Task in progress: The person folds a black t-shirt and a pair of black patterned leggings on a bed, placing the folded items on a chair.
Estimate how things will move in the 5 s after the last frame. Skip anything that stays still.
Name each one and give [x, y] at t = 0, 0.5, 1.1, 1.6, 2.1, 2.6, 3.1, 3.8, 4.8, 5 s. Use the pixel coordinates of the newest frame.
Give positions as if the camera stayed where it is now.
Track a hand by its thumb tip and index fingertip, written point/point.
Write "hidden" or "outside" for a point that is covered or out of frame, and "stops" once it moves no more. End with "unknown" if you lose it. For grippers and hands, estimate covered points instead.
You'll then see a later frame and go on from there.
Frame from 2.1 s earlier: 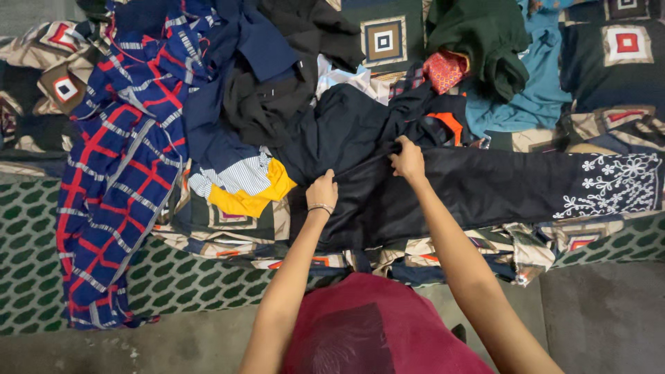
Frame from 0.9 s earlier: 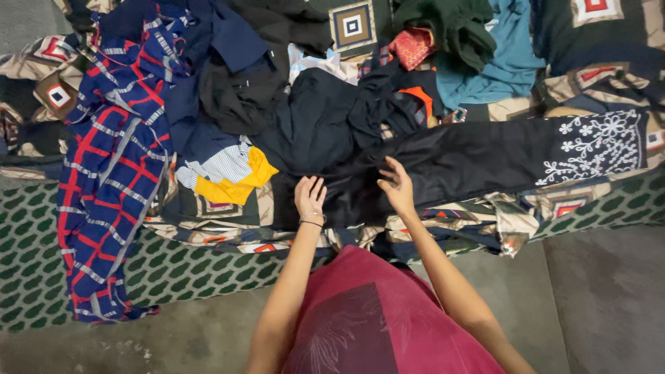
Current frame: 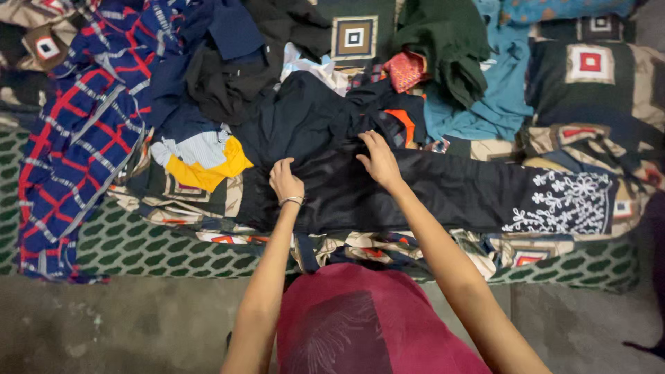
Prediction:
black leggings with white floral cuffs: [426, 191] [422, 191] [382, 157] [389, 193] [410, 199] [395, 190] [386, 193] [391, 190] [377, 201] [377, 206]
left hand: [293, 176]/[292, 159] [292, 192]/[286, 177] [226, 148]/[225, 138] [235, 202]/[236, 197] [277, 207]/[281, 199] [372, 221]/[376, 211] [429, 230]/[432, 211] [427, 253]/[429, 235] [419, 256]/[423, 245] [385, 250]/[390, 237]
right hand: [358, 156]/[361, 136] [358, 163]/[364, 154] [392, 170]/[386, 158] [345, 232]/[338, 219] [365, 237]/[355, 220] [450, 205]/[459, 192] [515, 166]/[527, 162] [524, 216]/[533, 207] [534, 237]/[546, 230] [491, 231]/[496, 223]

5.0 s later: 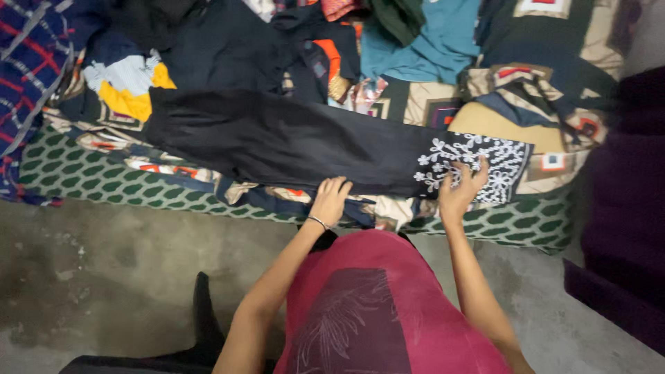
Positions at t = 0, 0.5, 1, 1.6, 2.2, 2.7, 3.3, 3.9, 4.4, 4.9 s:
black leggings with white floral cuffs: [335, 149] [344, 148] [347, 149] [348, 149] [347, 146] [343, 143] [343, 144] [331, 133] [300, 129] [291, 132]
left hand: [344, 197]/[349, 184] [244, 183]/[247, 168] [259, 170]/[257, 160] [290, 180]/[290, 162] [341, 190]/[328, 160] [383, 208]/[392, 179] [401, 190]/[415, 179] [410, 179]/[418, 174] [406, 172]/[401, 156] [346, 154]/[359, 156]
right hand: [449, 175]/[454, 166] [299, 199]/[299, 176] [307, 175]/[308, 172] [314, 172]/[309, 160] [394, 186]/[395, 182] [411, 177]/[418, 176] [497, 180]/[520, 182] [480, 163]/[492, 166] [393, 158]/[401, 153] [368, 173]/[375, 165]

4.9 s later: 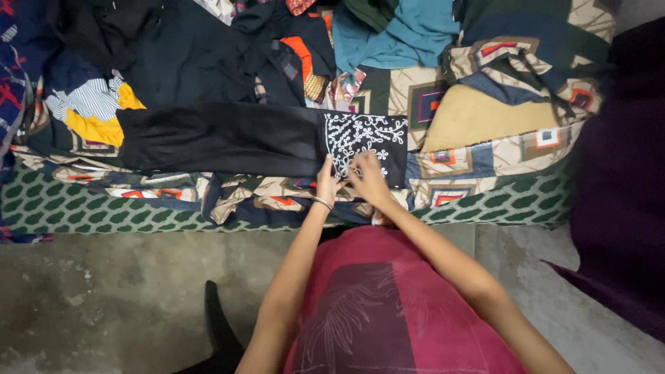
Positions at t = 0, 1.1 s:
left hand: [325, 156]/[340, 155] [352, 174]/[347, 155]
right hand: [348, 175]/[354, 167] [365, 163]/[377, 138]

